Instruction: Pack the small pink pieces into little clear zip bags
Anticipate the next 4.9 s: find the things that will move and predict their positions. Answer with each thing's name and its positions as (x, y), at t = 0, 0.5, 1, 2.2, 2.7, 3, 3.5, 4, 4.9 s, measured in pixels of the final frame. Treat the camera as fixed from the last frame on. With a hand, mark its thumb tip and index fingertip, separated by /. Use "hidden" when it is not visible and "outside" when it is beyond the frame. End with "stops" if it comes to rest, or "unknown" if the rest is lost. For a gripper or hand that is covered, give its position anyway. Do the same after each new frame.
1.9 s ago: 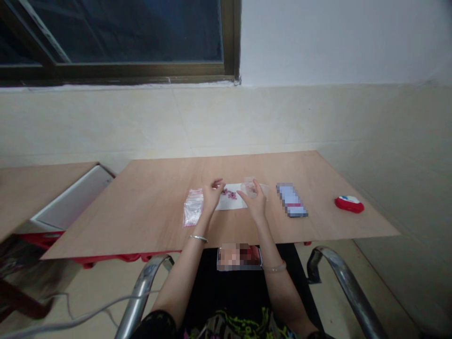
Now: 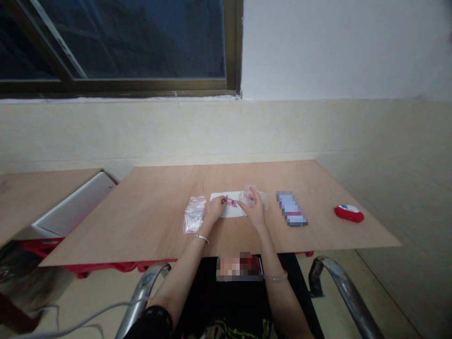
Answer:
left hand: (228, 202)/(227, 202) (238, 189)/(238, 191) (228, 196)/(228, 197) (225, 203)/(225, 202) (238, 191)/(238, 191) (231, 192)/(231, 192) (230, 204)/(228, 203) (235, 192)/(235, 193) (230, 204)/(231, 200)

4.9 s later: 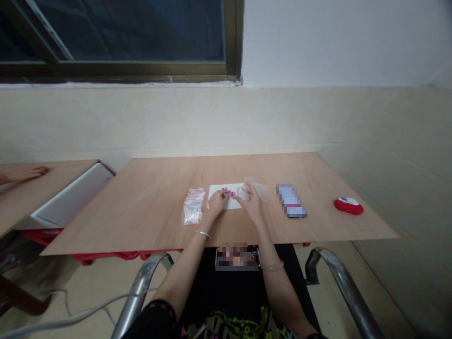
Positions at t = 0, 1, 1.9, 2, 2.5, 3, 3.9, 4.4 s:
small clear zip bag: (244, 192) (243, 194) (244, 193) (244, 193) (243, 192) (240, 194) (235, 199) (232, 198)
left hand: (229, 196)/(229, 192) (241, 191)/(241, 191) (220, 194)/(220, 192) (220, 194)/(220, 192) (225, 194)/(223, 195) (238, 189)/(237, 190) (230, 192)/(228, 186) (224, 190)/(225, 190)

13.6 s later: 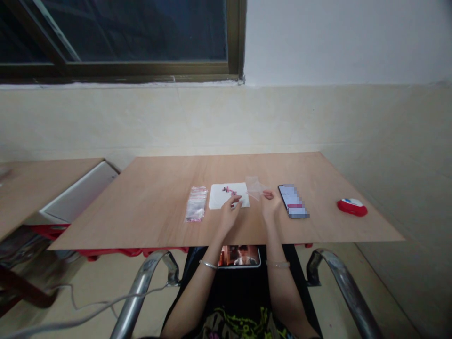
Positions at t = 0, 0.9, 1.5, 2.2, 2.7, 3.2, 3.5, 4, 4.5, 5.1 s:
small clear zip bag: (256, 192) (248, 219) (245, 208) (243, 200) (240, 199) (239, 198) (241, 194) (245, 190) (249, 189) (249, 189)
left hand: (241, 202)/(242, 198) (242, 212)/(240, 207) (243, 203)/(241, 199) (245, 198)/(243, 191) (243, 198)/(240, 193) (231, 195)/(238, 195) (236, 192)/(236, 187) (245, 190)/(246, 185) (234, 179)/(236, 179) (222, 191)/(223, 185)
right hand: (263, 196)/(263, 194) (249, 203)/(252, 204) (246, 204)/(247, 206) (245, 197)/(241, 199) (244, 196)/(241, 200) (242, 195)/(240, 199) (239, 198)/(240, 185) (239, 193)/(248, 179) (243, 190)/(251, 182) (242, 192)/(251, 182)

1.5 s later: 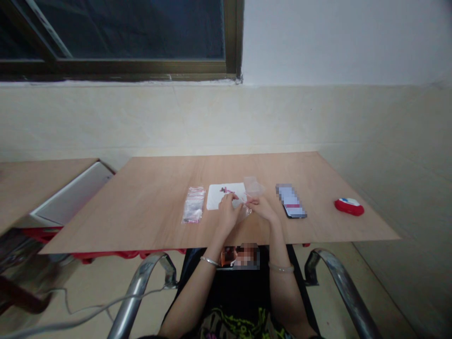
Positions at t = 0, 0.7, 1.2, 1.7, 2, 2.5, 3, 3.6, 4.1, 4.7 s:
small clear zip bag: (243, 209) (241, 201) (238, 200) (237, 199) (239, 194) (243, 191) (247, 189) (247, 189) (242, 191) (249, 188)
left hand: (241, 204)/(239, 200) (243, 198)/(241, 191) (241, 199)/(238, 194) (229, 196)/(236, 195) (235, 193)/(234, 187) (243, 191)/(244, 185) (232, 179)/(234, 179) (220, 191)/(221, 186) (234, 182)/(234, 177) (235, 199)/(236, 198)
right hand: (245, 205)/(246, 207) (243, 198)/(239, 200) (242, 197)/(239, 201) (240, 196)/(238, 200) (237, 199)/(239, 186) (237, 194)/(246, 179) (241, 190)/(249, 182) (240, 192)/(249, 182) (235, 196)/(245, 185) (245, 192)/(251, 184)

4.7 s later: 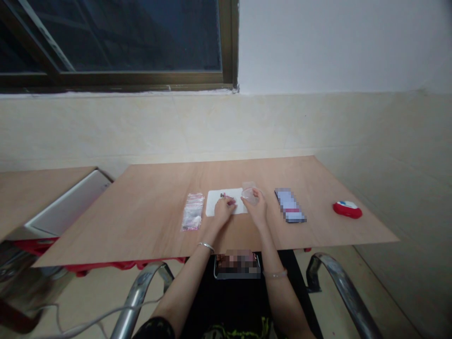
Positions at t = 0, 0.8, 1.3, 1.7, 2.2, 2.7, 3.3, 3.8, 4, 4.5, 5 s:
left hand: (234, 205)/(235, 203) (240, 191)/(239, 192) (230, 190)/(229, 190) (223, 193)/(223, 190) (229, 198)/(231, 198) (228, 197)/(230, 194) (229, 200)/(231, 199) (229, 202)/(231, 199) (229, 202)/(231, 200) (232, 187)/(232, 181) (229, 190)/(230, 189)
right hand: (244, 197)/(251, 190) (236, 202)/(243, 194) (237, 200)/(246, 191) (238, 199)/(246, 190) (238, 199)/(246, 190) (237, 200)/(246, 190) (235, 203)/(243, 189) (240, 199)/(250, 187) (240, 199)/(249, 187) (235, 203)/(242, 192) (237, 201)/(246, 189)

